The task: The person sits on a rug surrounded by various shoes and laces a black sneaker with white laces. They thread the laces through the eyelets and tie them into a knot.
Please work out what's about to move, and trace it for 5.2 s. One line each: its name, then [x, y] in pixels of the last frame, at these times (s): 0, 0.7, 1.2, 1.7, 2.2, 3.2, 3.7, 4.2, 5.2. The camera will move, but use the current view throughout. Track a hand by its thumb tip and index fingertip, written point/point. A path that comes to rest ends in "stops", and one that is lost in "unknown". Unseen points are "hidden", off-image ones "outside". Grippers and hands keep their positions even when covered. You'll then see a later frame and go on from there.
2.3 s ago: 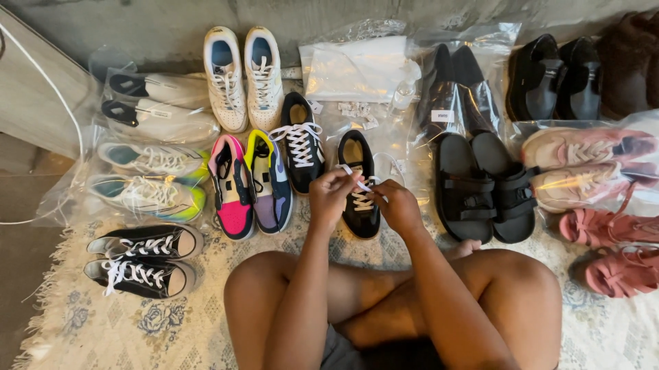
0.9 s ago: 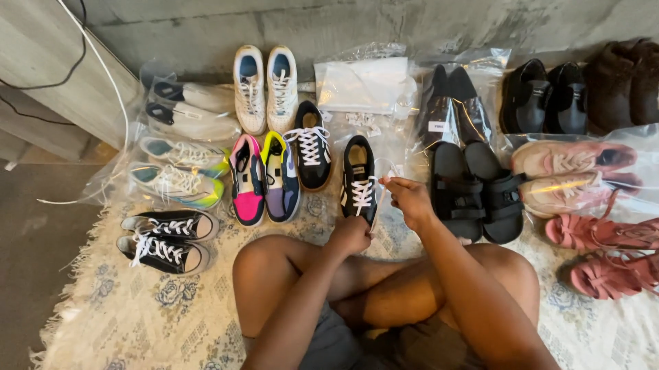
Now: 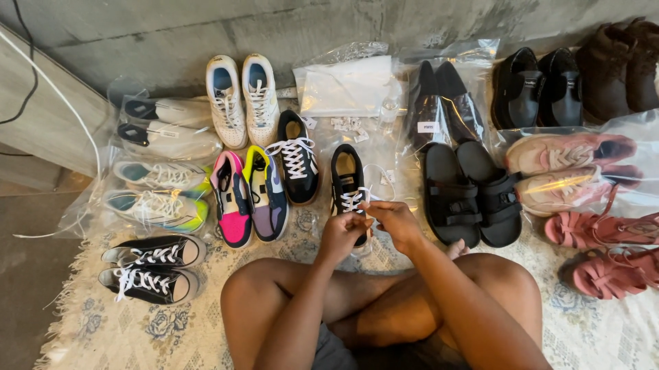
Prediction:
white shoelace: [356, 202] [358, 206] [349, 204] [367, 189] [355, 199] [346, 217] [349, 215] [352, 212] [350, 208]
left hand: [371, 226]/[370, 223] [364, 241]/[361, 251] [357, 233]/[356, 239] [363, 197]/[367, 183] [341, 186]/[345, 187] [349, 222]/[350, 232] [360, 239]/[345, 266] [351, 213]/[346, 208] [348, 214]/[350, 214]
right hand: [361, 203]/[362, 205] [406, 169]/[401, 173] [382, 179]/[380, 182] [381, 189]/[376, 192] [386, 182]/[380, 187] [356, 194]/[349, 202] [360, 198]/[359, 204] [362, 202]/[370, 210] [350, 207]/[351, 206]

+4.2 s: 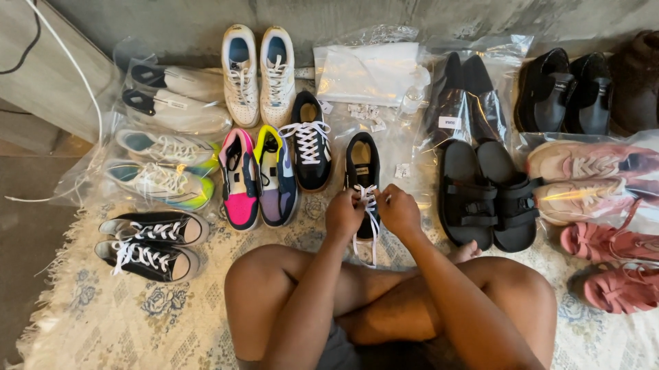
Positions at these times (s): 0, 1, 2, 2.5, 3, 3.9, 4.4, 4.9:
left hand: [365, 204]/[360, 199] [362, 205]/[364, 206] [368, 220]/[371, 222] [372, 205]/[376, 218] [355, 212]/[361, 221] [375, 227]/[381, 235] [380, 240]/[380, 251] [376, 252]/[376, 266]
right hand: [378, 194]/[385, 203] [364, 198]/[365, 197] [364, 203]/[361, 213] [362, 216]/[361, 220] [366, 240]/[365, 261] [387, 225]/[378, 251] [407, 239]/[398, 270] [389, 191]/[383, 180]

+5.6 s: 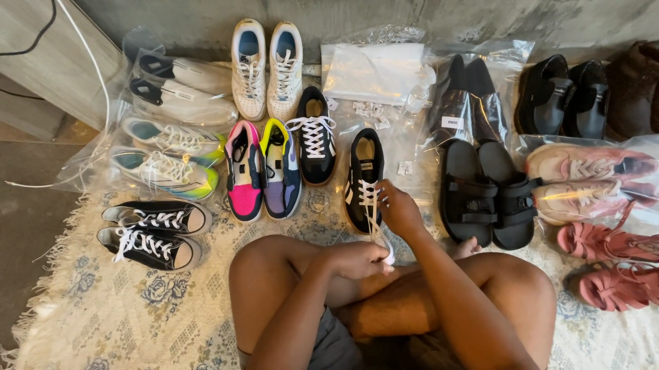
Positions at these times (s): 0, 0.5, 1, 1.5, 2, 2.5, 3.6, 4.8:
left hand: [388, 268]/[380, 275] [379, 234]/[376, 230] [376, 217]/[385, 205] [372, 212]/[358, 190] [369, 217]/[362, 218] [380, 229]/[394, 209] [382, 219]/[384, 224] [370, 216]/[359, 220]
right hand: [381, 204]/[376, 189] [375, 210]/[374, 211] [381, 224]/[374, 224] [390, 228]/[383, 222] [408, 196]/[408, 189] [392, 259]/[383, 255] [396, 131]/[395, 129] [381, 114]/[390, 121]

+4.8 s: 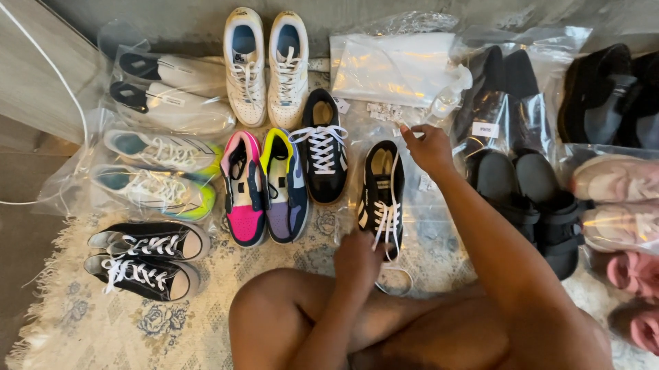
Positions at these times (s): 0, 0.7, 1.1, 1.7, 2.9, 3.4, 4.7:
white shoelace: [388, 218] [388, 223] [386, 232] [388, 231] [401, 240] [401, 235] [395, 233]
left hand: [388, 252]/[375, 254] [379, 254]/[376, 254] [388, 256]/[384, 255] [371, 236]/[373, 221] [405, 267]/[411, 263] [403, 260]/[407, 243] [403, 270]/[408, 272]
right hand: [402, 126]/[412, 132] [427, 223]/[429, 212] [390, 240]/[389, 215] [389, 247]/[382, 240] [414, 261]/[412, 253] [412, 258]/[412, 249] [421, 232]/[420, 232]

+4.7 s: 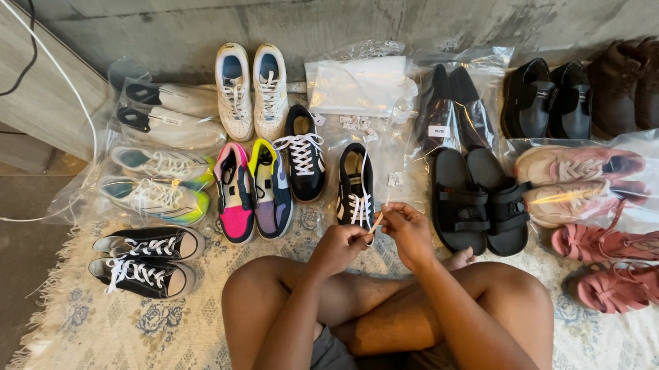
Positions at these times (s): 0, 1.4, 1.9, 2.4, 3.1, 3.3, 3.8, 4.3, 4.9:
white shoelace: [361, 210] [366, 199] stops
left hand: [368, 237]/[373, 239] [356, 188]/[359, 183] [361, 189]/[364, 184] [361, 186]/[364, 183] [361, 182]/[364, 188] [361, 181]/[364, 190] [360, 178]/[365, 188] [356, 180]/[354, 190] [360, 186]/[365, 189]
right hand: [384, 209]/[383, 208] [374, 184]/[377, 185] [375, 182]/[380, 183] [370, 181]/[373, 184] [375, 183]/[374, 188] [376, 183]/[376, 186] [365, 186]/[372, 188] [368, 188]/[375, 187] [371, 191]/[375, 187]

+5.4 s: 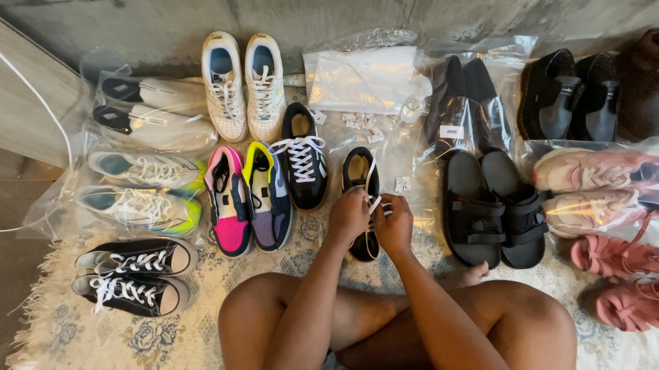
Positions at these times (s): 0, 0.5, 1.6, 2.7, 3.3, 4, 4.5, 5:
left hand: [363, 197]/[367, 198] [358, 204]/[361, 199] [351, 206]/[352, 211] [350, 196]/[353, 194] [365, 194]/[376, 199] [374, 197]/[374, 196] [369, 194]/[366, 200] [371, 196]/[370, 191]

